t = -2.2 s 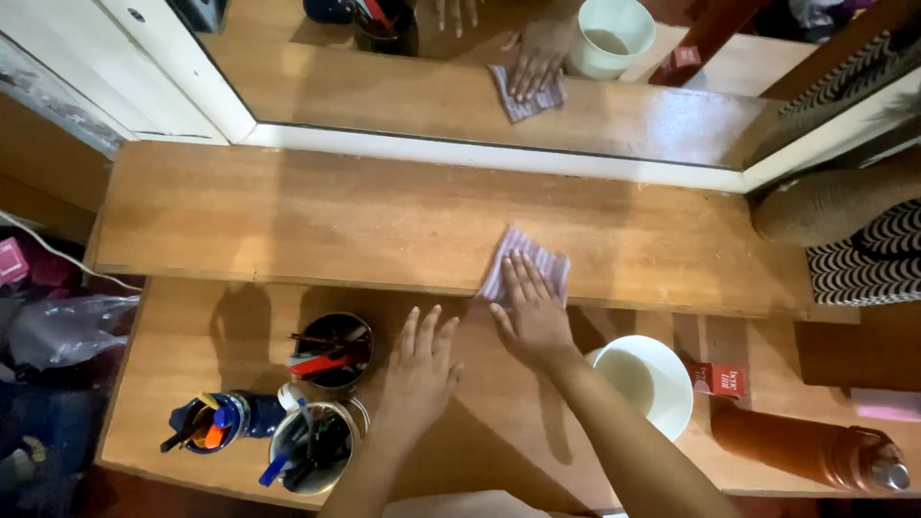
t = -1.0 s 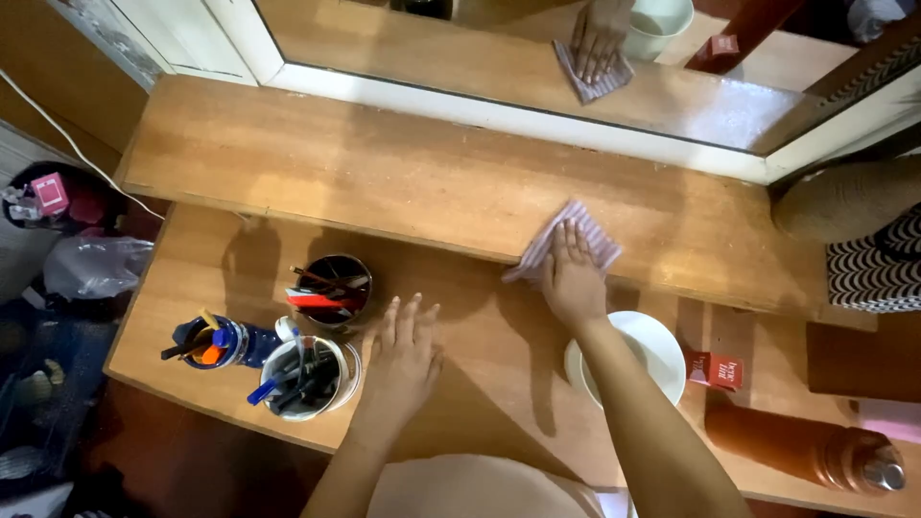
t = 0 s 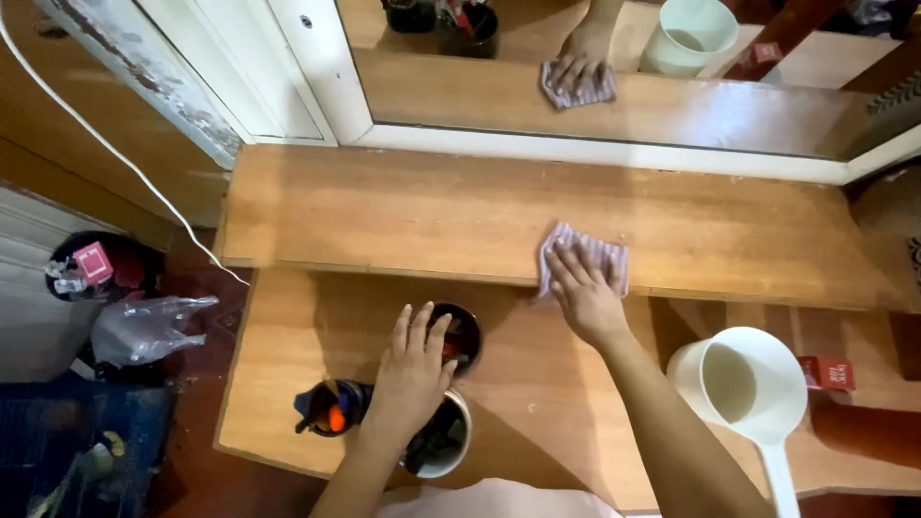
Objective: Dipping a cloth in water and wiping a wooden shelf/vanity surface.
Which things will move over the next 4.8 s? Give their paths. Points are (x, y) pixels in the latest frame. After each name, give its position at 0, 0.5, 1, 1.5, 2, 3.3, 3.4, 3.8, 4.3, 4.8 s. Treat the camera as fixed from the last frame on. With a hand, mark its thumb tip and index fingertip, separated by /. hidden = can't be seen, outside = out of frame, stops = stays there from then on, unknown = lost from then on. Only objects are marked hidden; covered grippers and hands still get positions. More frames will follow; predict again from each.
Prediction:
purple striped cloth: (583, 263) (548, 244) (491, 239) (565, 248) (593, 218) (441, 222) (436, 221) (402, 228) (364, 226) (322, 215)
left hand: (453, 365)/(443, 315) (433, 355)/(423, 305) (417, 338)/(409, 293) (412, 332)/(403, 288) (413, 324)/(401, 283) (397, 319)/(382, 276) (394, 316)/(377, 277) (386, 321)/(368, 281) (383, 325)/(357, 291) (364, 317)/(340, 290)
right hand: (554, 285)/(550, 252) (513, 245)/(519, 208) (465, 262)/(460, 227) (561, 222)/(587, 199) (583, 187)/(624, 174) (417, 205)/(443, 173) (409, 206)/(434, 172) (372, 217)/(379, 180) (333, 224)/(331, 186) (292, 218)/(281, 184)

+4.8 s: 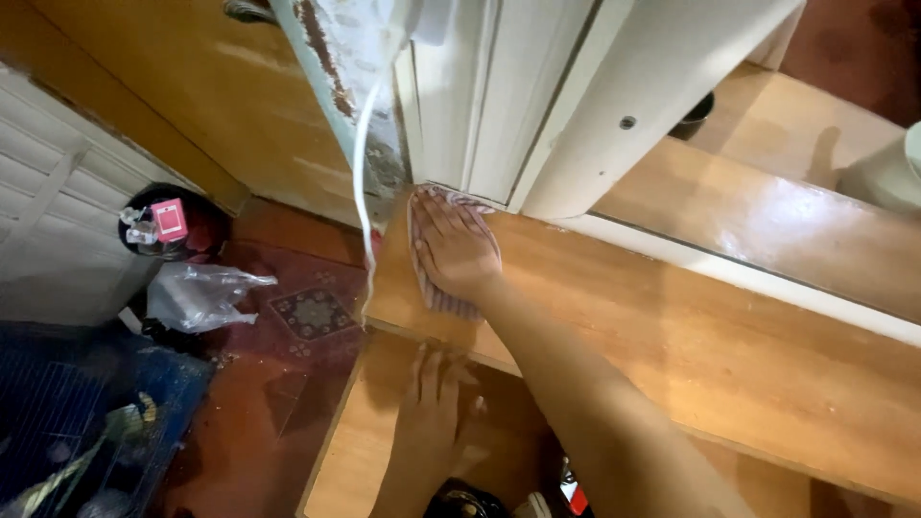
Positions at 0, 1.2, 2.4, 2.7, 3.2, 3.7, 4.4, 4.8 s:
purple striped cloth: (453, 250) (467, 272) (723, 358) (721, 363) (677, 353) (582, 303) (559, 295) (616, 323)
left hand: (480, 398)/(462, 357) (485, 396)/(476, 374) (512, 398)/(502, 380) (513, 396)/(502, 374) (512, 398)/(506, 380) (511, 393)/(503, 377) (512, 401)/(507, 384) (544, 425)/(539, 406)
right hand: (421, 244)/(418, 199) (439, 293)/(439, 245) (720, 344)/(752, 315) (661, 387)/(726, 335) (603, 388)/(654, 314) (518, 346)/(553, 268) (525, 344)/(535, 276) (591, 354)/(596, 306)

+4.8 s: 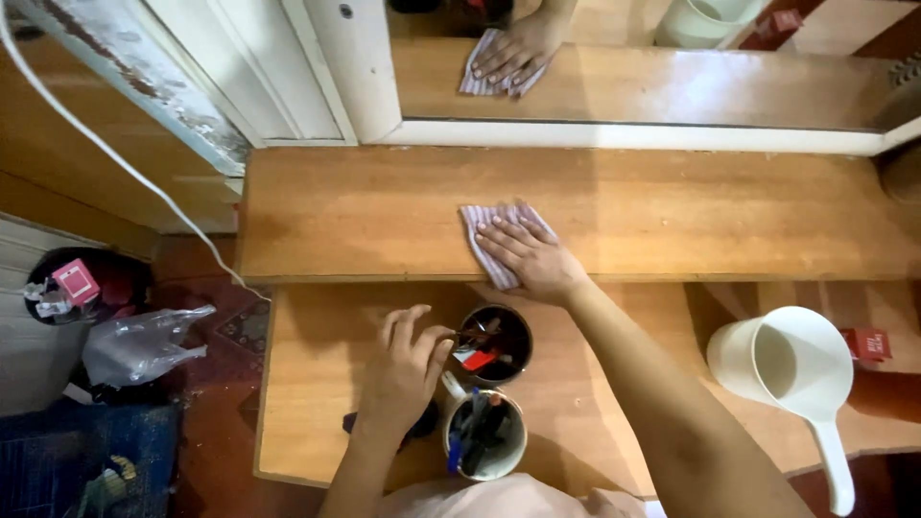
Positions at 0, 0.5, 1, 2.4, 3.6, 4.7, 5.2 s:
purple striped cloth: (507, 243) (613, 245) (697, 245) (862, 354) (791, 357) (839, 343) (822, 352)
left hand: (450, 343)/(444, 331) (559, 357)/(546, 343) (659, 363)/(640, 349) (807, 391)/(776, 373) (793, 404)/(766, 391) (797, 425)/(771, 402) (813, 431)/(786, 404)
right hand: (500, 280)/(481, 235) (599, 296)/(587, 235) (682, 300)/(675, 236) outside/(864, 325) (798, 376)/(784, 349) (853, 322)/(839, 329) (828, 329)/(812, 325)

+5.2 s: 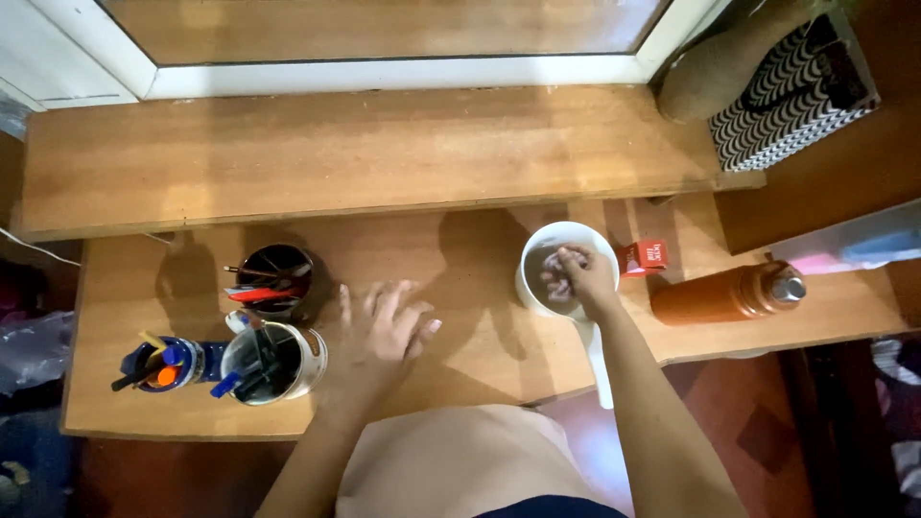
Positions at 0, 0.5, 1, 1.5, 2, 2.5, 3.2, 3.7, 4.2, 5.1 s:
purple striped cloth: (561, 273) (540, 278) (531, 288) (542, 280) (544, 282) (550, 289) (563, 269) (583, 249) (582, 236) (559, 260)
left hand: (435, 328)/(423, 308) (451, 326)/(438, 311) (460, 325)/(446, 305) (463, 324)/(452, 304) (463, 323)/(451, 303) (461, 319)/(449, 301) (462, 319)/(451, 304) (463, 317)/(441, 311) stops
right hand: (561, 251)/(555, 249) (542, 258)/(537, 277) (518, 311)/(521, 274) (522, 283)/(527, 287) (528, 276)/(531, 285) (537, 267)/(534, 272) (533, 273)/(548, 261) (565, 238)/(556, 253) (592, 205)/(594, 253) (534, 245)/(530, 265)

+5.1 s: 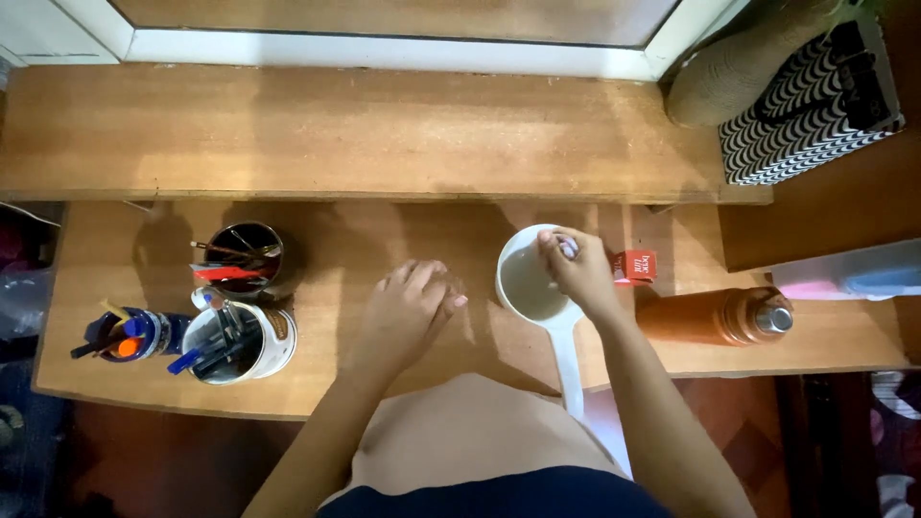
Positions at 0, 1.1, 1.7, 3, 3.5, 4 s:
purple striped cloth: (567, 248) (582, 249) (557, 260) (610, 108) (624, 67) (616, 108)
left hand: (462, 303)/(445, 290) (466, 299)/(448, 293) (468, 313)/(448, 309) unknown
right hand: (541, 231)/(536, 250) (564, 226)/(555, 262) (546, 262)/(567, 235) (623, 149)/(606, 104) (616, 102)/(622, 55) (631, 159)/(617, 110)

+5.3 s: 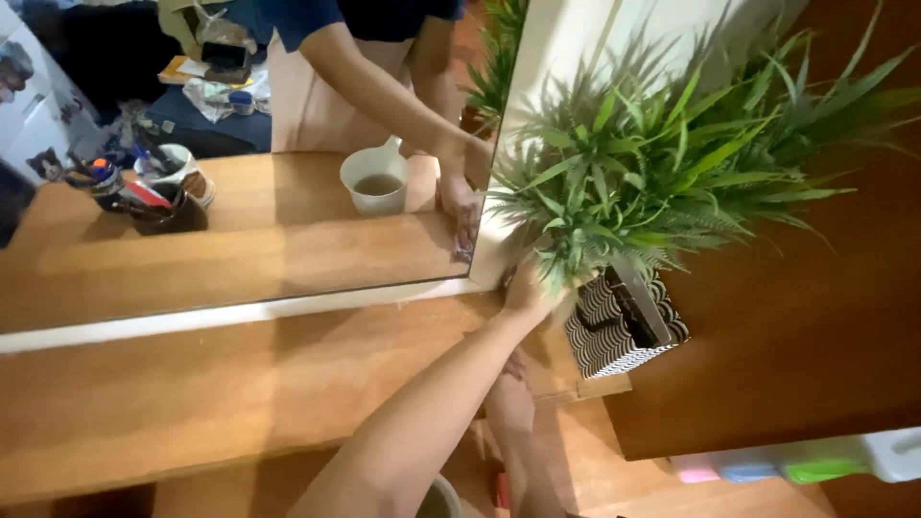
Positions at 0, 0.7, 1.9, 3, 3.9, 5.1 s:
purple striped cloth: hidden (484, 340) (509, 315) (532, 290) (520, 292) (534, 292)
twine-wrapped vase with green plant: (547, 281) (522, 282) (379, 341) (423, 296) stops
black-and-white patterned paper bag: (622, 322) (622, 322) (622, 322) (622, 322) (627, 279) (424, 420)
left hand: (559, 253)/(567, 239) (481, 226)/(506, 213) (392, 331)/(402, 319) (609, 373)/(608, 336) (620, 306)/(625, 302) outside
right hand: (486, 380)/(484, 383) (503, 374)/(486, 335) (501, 334)/(495, 315) (549, 314)/(566, 324) (537, 319)/(538, 290) (532, 324)/(532, 291)

